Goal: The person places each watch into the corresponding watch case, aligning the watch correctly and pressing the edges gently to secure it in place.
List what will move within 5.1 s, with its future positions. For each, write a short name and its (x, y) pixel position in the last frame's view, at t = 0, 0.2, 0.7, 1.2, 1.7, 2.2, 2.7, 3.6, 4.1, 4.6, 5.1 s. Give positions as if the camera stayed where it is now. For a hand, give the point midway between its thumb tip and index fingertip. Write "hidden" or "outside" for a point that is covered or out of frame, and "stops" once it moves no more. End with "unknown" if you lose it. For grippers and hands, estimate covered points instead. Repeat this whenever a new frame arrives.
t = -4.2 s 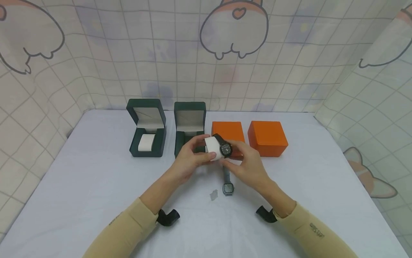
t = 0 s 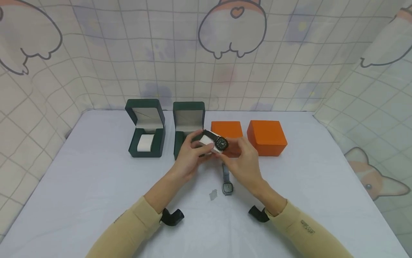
black wristwatch: (221, 143) (219, 145) (218, 154) (219, 157) (219, 161) (217, 163) (217, 160) (217, 154) (218, 155) (220, 152) (220, 152)
white watch cushion: (210, 143) (209, 142) (214, 149) (217, 151) stops
left hand: (206, 137) (205, 138) (209, 141) (210, 143) (210, 146) (213, 148) (210, 147) (210, 146) (211, 147) (213, 147) (213, 150)
right hand: (220, 148) (221, 148) (223, 147) (222, 149) (222, 151) (220, 155) (216, 158) (215, 153) (216, 154) (218, 151) (219, 152)

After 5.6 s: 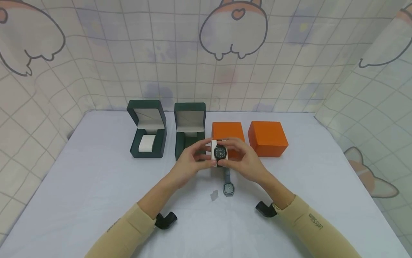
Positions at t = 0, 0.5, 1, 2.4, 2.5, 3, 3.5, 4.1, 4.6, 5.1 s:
black wristwatch: (220, 153) (217, 153) (216, 153) (198, 145) (196, 144) (192, 141) stops
white watch cushion: (219, 153) (217, 153) (215, 153) (198, 145) (196, 144) (192, 141) stops
left hand: (213, 150) (212, 151) (212, 151) (195, 144) (194, 143) (189, 140) stops
right hand: (218, 153) (217, 152) (218, 151) (220, 160) (220, 160) (220, 162) (220, 164) stops

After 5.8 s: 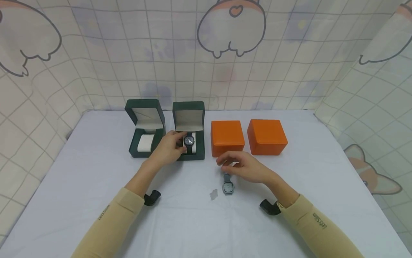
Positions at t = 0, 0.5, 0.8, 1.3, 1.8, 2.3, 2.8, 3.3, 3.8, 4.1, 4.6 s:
left hand: (187, 140) (187, 140) (187, 139) (176, 124) (177, 119) (179, 113) (182, 109) (181, 104) (181, 104) (182, 107) (182, 110)
right hand: (219, 166) (219, 165) (219, 165) (218, 164) (214, 157) (213, 144) (210, 134) (209, 119) (199, 113) (197, 110) (194, 110)

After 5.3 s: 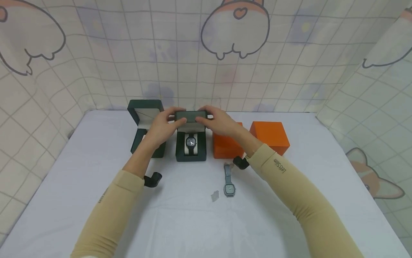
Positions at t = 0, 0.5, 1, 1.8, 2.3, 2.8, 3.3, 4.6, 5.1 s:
left hand: (186, 115) (188, 118) (188, 121) (189, 124) stops
right hand: (196, 117) (197, 120) (197, 122) (196, 125) stops

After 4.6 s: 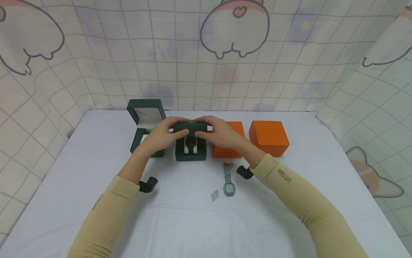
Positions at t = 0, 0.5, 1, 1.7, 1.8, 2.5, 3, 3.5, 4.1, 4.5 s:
left hand: (189, 126) (189, 126) (189, 127) (189, 127) (189, 128) (188, 134) (188, 137) stops
right hand: (195, 127) (195, 128) (195, 129) (195, 129) (195, 130) (195, 135) (196, 139) (196, 140) (198, 141) (199, 142)

